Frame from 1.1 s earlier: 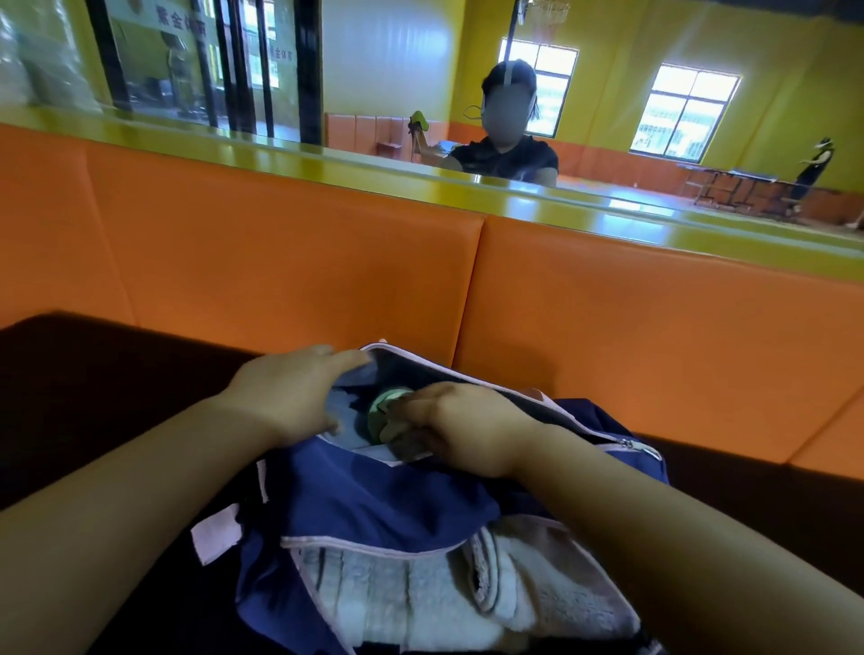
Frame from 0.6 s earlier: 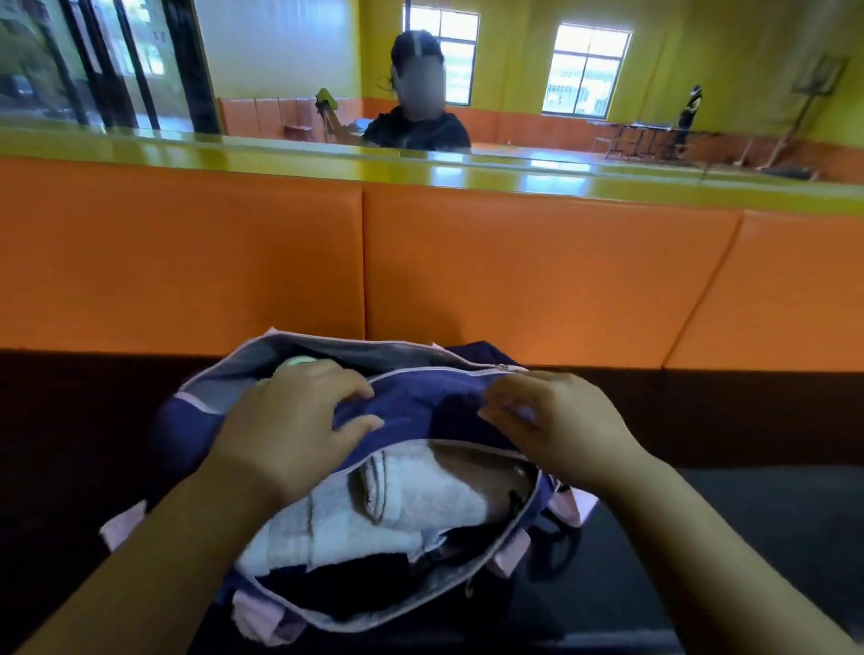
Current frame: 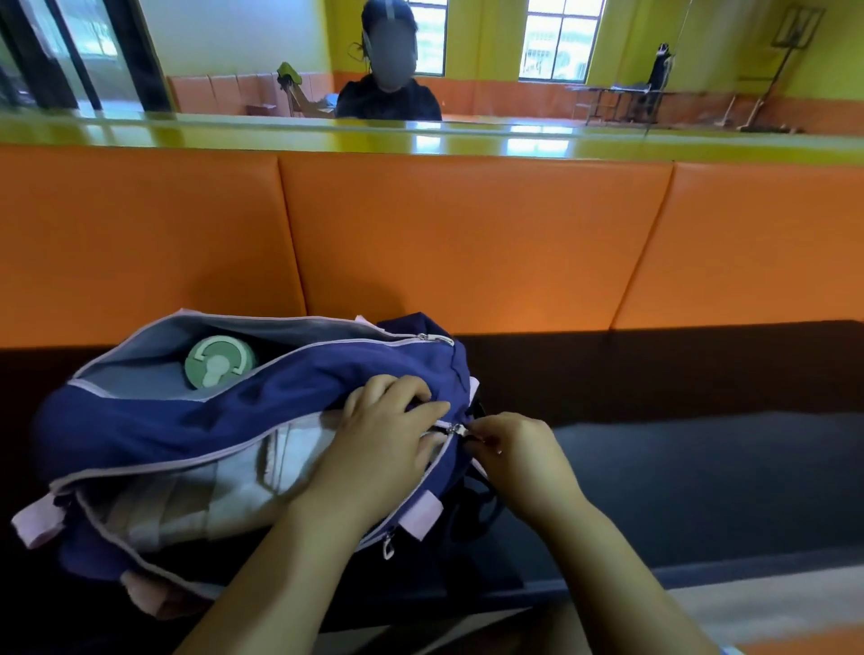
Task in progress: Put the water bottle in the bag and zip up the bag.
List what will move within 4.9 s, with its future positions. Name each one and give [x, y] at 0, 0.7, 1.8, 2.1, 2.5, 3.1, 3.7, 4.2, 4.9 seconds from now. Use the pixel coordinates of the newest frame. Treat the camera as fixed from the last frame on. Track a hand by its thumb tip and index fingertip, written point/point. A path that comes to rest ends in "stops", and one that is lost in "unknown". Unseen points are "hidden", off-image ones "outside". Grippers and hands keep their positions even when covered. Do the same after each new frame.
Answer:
navy duffel bag with pink trim: [270, 439] [273, 437] [267, 452] [266, 452] [255, 455] [276, 456] [269, 451] [265, 439] [269, 446]
left hand: [439, 437]/[443, 408] [464, 423]/[458, 428] [316, 442]/[320, 451] [255, 447]/[261, 465] [158, 489]/[171, 498] outside [237, 404]/[232, 396] [443, 350]/[435, 322] [369, 329]/[368, 346]
right hand: [468, 443]/[461, 435] [498, 447]/[483, 414] [403, 464]/[405, 423] [390, 455]/[394, 458] [304, 488]/[307, 452] [311, 469]/[308, 464] [405, 417]/[414, 419] [454, 378]/[474, 362] [458, 360]/[450, 352]

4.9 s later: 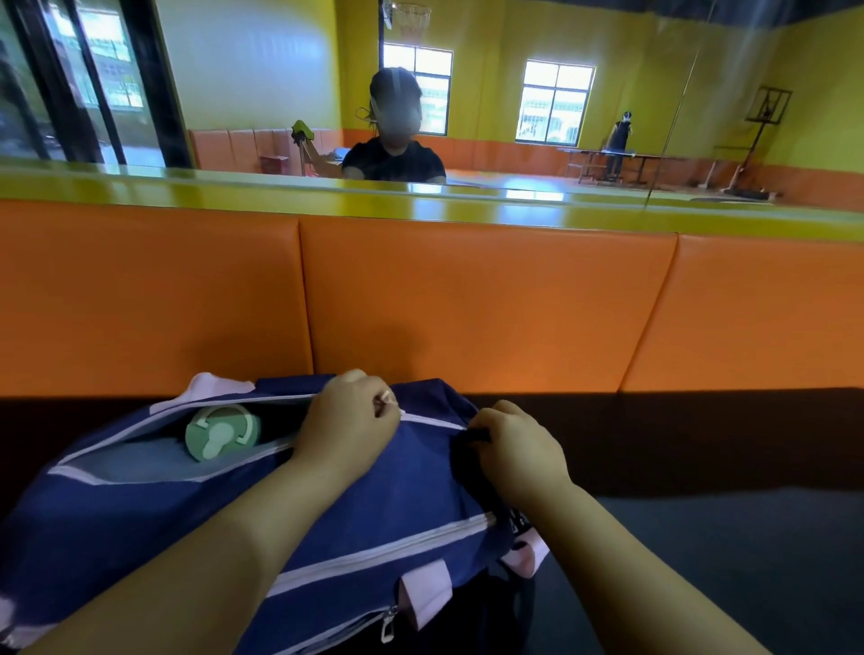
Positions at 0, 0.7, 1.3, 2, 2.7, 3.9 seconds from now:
navy duffel bag with pink trim: [277, 520] [281, 528] [292, 523] [266, 546] [289, 514] [295, 521]
left hand: [388, 396]/[386, 414] [236, 419]/[237, 436] [57, 453]/[66, 466] [145, 545]/[131, 527] [394, 624]/[369, 592] outside
right hand: [476, 429]/[467, 420] [366, 434]/[353, 430] [277, 439]/[278, 436] [338, 529]/[345, 507] [442, 603]/[416, 565] [429, 607]/[412, 560]

